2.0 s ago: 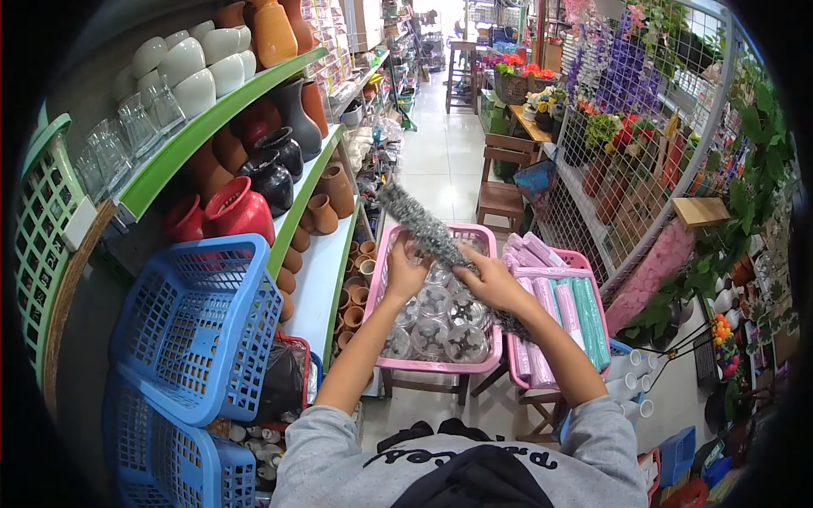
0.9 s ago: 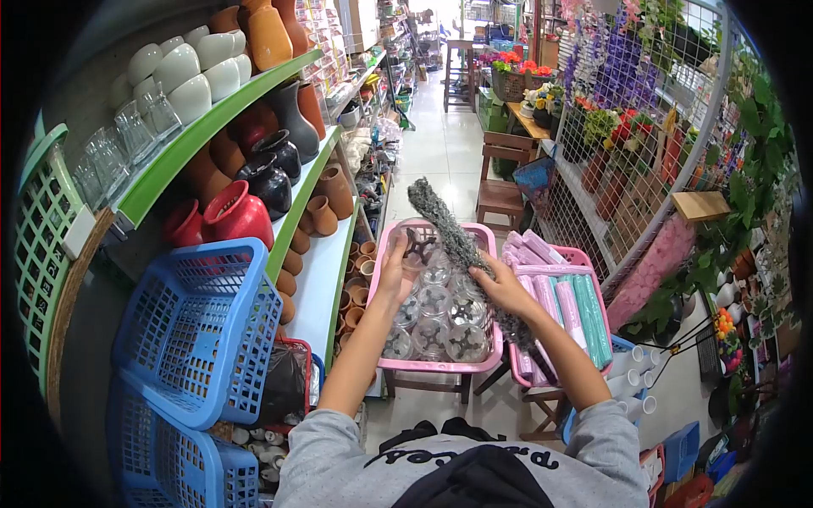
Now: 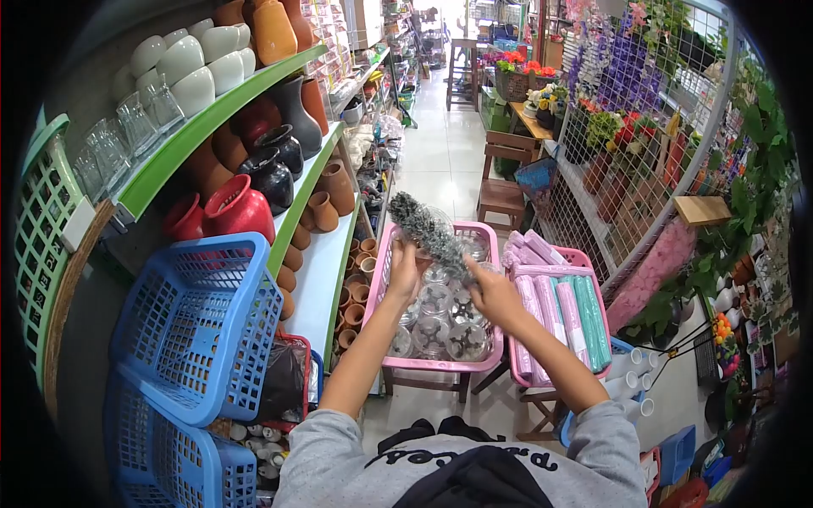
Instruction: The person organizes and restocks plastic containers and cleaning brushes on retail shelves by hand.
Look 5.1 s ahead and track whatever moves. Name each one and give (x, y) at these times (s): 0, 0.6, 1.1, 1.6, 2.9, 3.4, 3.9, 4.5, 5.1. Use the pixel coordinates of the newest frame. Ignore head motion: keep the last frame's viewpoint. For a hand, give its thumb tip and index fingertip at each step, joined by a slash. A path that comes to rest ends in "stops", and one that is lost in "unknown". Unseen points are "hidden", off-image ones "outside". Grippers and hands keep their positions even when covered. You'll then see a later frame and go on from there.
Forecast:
grey fluffy duster: (445, 250) (471, 225) (445, 224) (444, 249) (455, 262) (431, 274) (434, 261) (421, 265) (420, 268)
clear round plastic container: (423, 244) (439, 244) (429, 252) (402, 245) (413, 250) (402, 256) (393, 260) (380, 271) (420, 266)
left hand: (412, 235)/(412, 225) (424, 246)/(441, 242) (410, 230)/(444, 234) (376, 225)/(409, 222) (390, 233)/(418, 230) (377, 242)/(409, 235) (365, 246)/(396, 240) (352, 261)/(383, 257) (396, 255)/(403, 251)
right hand: (466, 287)/(464, 255) (453, 248)/(463, 222) (446, 251)/(456, 221) (471, 271)/(464, 246) (479, 291)/(473, 264) (461, 303)/(451, 274) (462, 288)/(456, 260) (409, 267)/(418, 237) (414, 290)/(424, 232)

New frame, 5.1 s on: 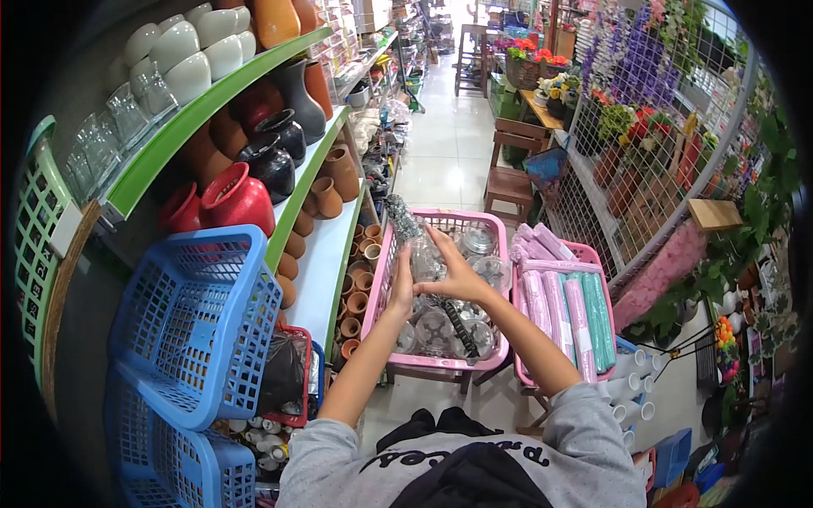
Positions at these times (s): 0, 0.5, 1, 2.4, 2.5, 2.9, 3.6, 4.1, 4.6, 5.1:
clear round plastic container: (426, 260) (458, 258) (485, 274) (502, 270) (505, 271) (502, 274) (438, 452) outside hidden hidden
stacked clear round plastic containers: hidden hidden (443, 260) (448, 269) (450, 271) (434, 279) (370, 466) outside hidden hidden
left hand: (400, 249)/(408, 243) (433, 256)/(450, 261) (431, 259)/(437, 262) (463, 297)/(436, 252) (469, 296)/(436, 253) (453, 306)/(416, 258) (409, 483)/(340, 445) outside unknown
right hand: (419, 286)/(431, 226) (447, 285)/(457, 231) (485, 300)/(499, 251) (496, 299)/(509, 244) (501, 299)/(511, 245) (498, 304)/(505, 246) (450, 465)/(429, 400) outside outside unknown

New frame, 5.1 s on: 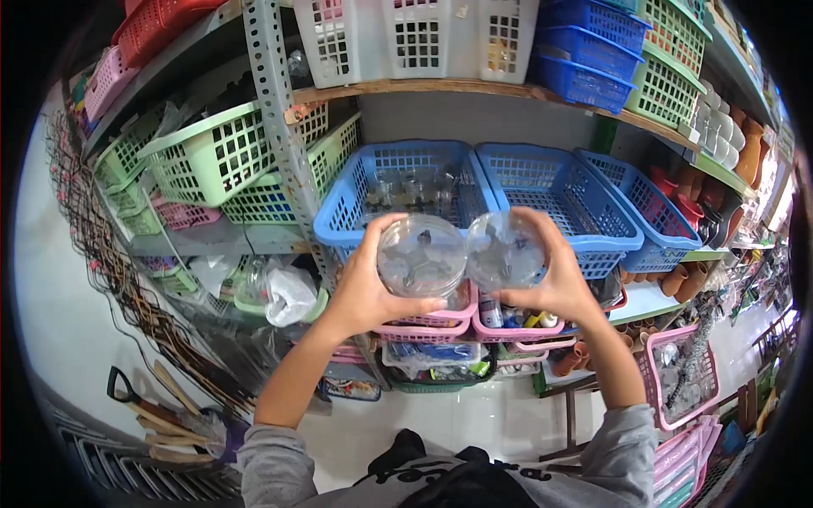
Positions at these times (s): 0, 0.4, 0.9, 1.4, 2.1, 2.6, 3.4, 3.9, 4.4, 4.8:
clear round plastic container: (506, 251) (434, 180) (441, 202) stops
stacked clear round plastic containers: (422, 257) (396, 180) stops
left hand: (437, 303)/(404, 217) (402, 202)/(388, 157) (404, 197)/(391, 156) unknown
right hand: (502, 291)/(518, 214) (458, 208)/(460, 159) (461, 237)/(453, 213) (467, 235)/(463, 212) (440, 192)/(432, 185) (459, 191)/(454, 182) (463, 202)/(455, 188) (462, 199)/(452, 183) (458, 209)/(445, 187) (464, 208)/(444, 179)

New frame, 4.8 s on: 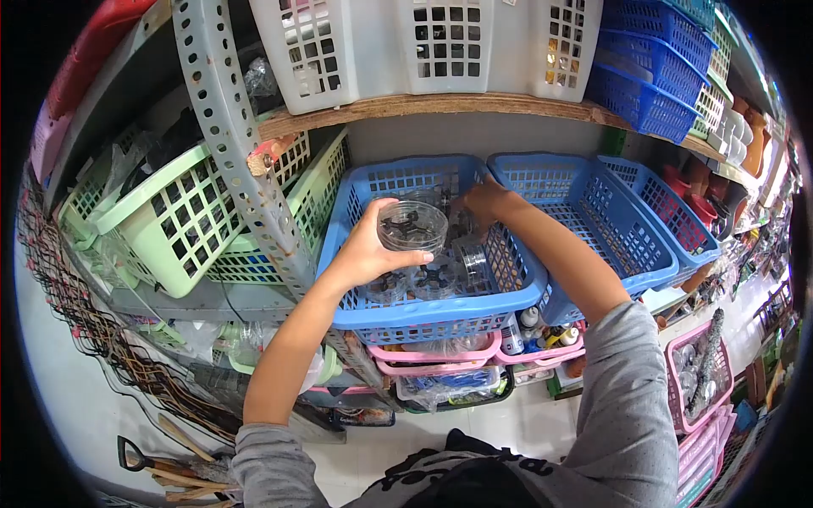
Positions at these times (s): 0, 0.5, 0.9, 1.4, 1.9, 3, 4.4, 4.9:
stacked clear round plastic containers: (412, 229) (412, 229) (410, 231) (408, 231) (408, 232) (408, 254) (369, 271) (368, 274)
left hand: (426, 260)/(395, 203) (427, 261)/(396, 205) (426, 262)/(393, 205) (423, 261)/(393, 208) (426, 265)/(397, 207) (411, 283)/(393, 230) (381, 276)/(370, 235) (382, 277)/(372, 244)
right hand: (485, 242)/(457, 206) (468, 222)/(459, 206) (466, 270)/(475, 238) (449, 236)/(457, 217) (410, 254)/(408, 204) (486, 277)/(466, 249) (377, 311)/(369, 295) (389, 299)/(377, 285)

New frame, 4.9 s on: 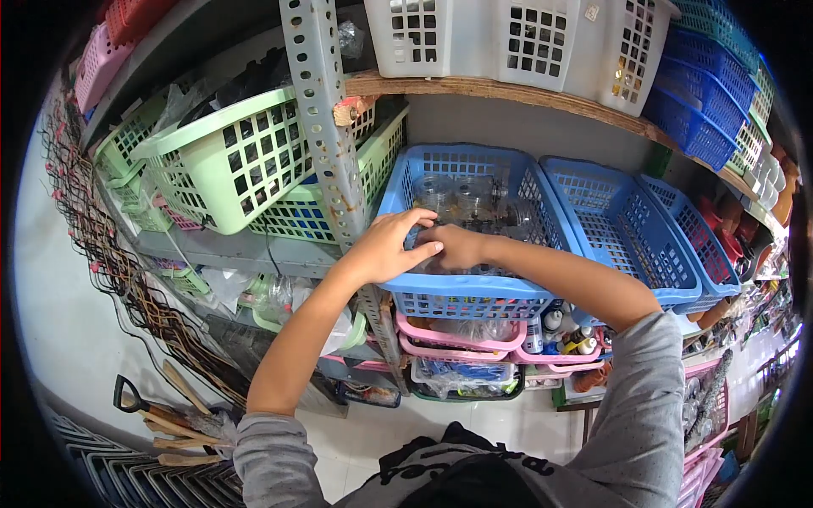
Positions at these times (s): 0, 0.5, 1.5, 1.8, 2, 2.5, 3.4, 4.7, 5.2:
stacked clear round plastic containers: (420, 244) (425, 247) (448, 255) hidden hidden hidden hidden hidden hidden
left hand: (436, 247)/(430, 215) (435, 248)/(431, 224) (472, 264)/(457, 244) (486, 256)/(470, 235) (497, 257)/(485, 234) (495, 259)/(481, 241) (496, 265)/(480, 255) (500, 238)/(486, 220) (610, 319)/(615, 288)
right hand: (434, 272)/(423, 258) (442, 263)/(433, 255) (534, 273)/(511, 229) (535, 271)/(508, 226) (536, 274)/(510, 228) (509, 213)/(513, 204) (504, 210)/(503, 196) (511, 226)/(513, 204) (626, 323)/(633, 300)

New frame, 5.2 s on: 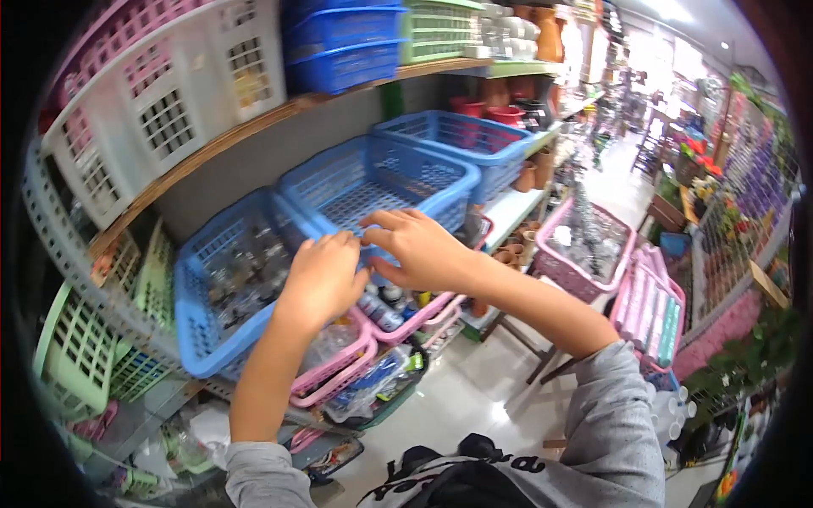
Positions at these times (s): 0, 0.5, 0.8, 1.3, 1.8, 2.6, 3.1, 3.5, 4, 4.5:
grey fluffy duster: (583, 220) (583, 220) (583, 220) (583, 220) (583, 220) (608, 222) (612, 218) (620, 208) (617, 206) (624, 205)
clear round plastic container with dark insert: hidden hidden hidden (574, 215) (574, 215) (574, 215) (582, 215) (591, 207) (599, 201) (608, 203)
left hand: (365, 271)/(353, 245) (559, 311)/(559, 294) (520, 361)/(519, 352) (480, 350)/(475, 352) (567, 229)/(568, 229) (586, 217)/(583, 198) (587, 219)/(583, 197) (596, 192)/(599, 196) (596, 178)/(611, 189) (604, 183)/(620, 193)
right hand: (382, 262)/(372, 242) (583, 321)/(586, 318) (562, 397)/(564, 395) (567, 390)/(568, 393) (592, 244)/(603, 234) (603, 253)/(611, 249) (606, 247)/(612, 244) (624, 242)/(624, 241) (624, 244)/(628, 235) (621, 207)/(626, 207)

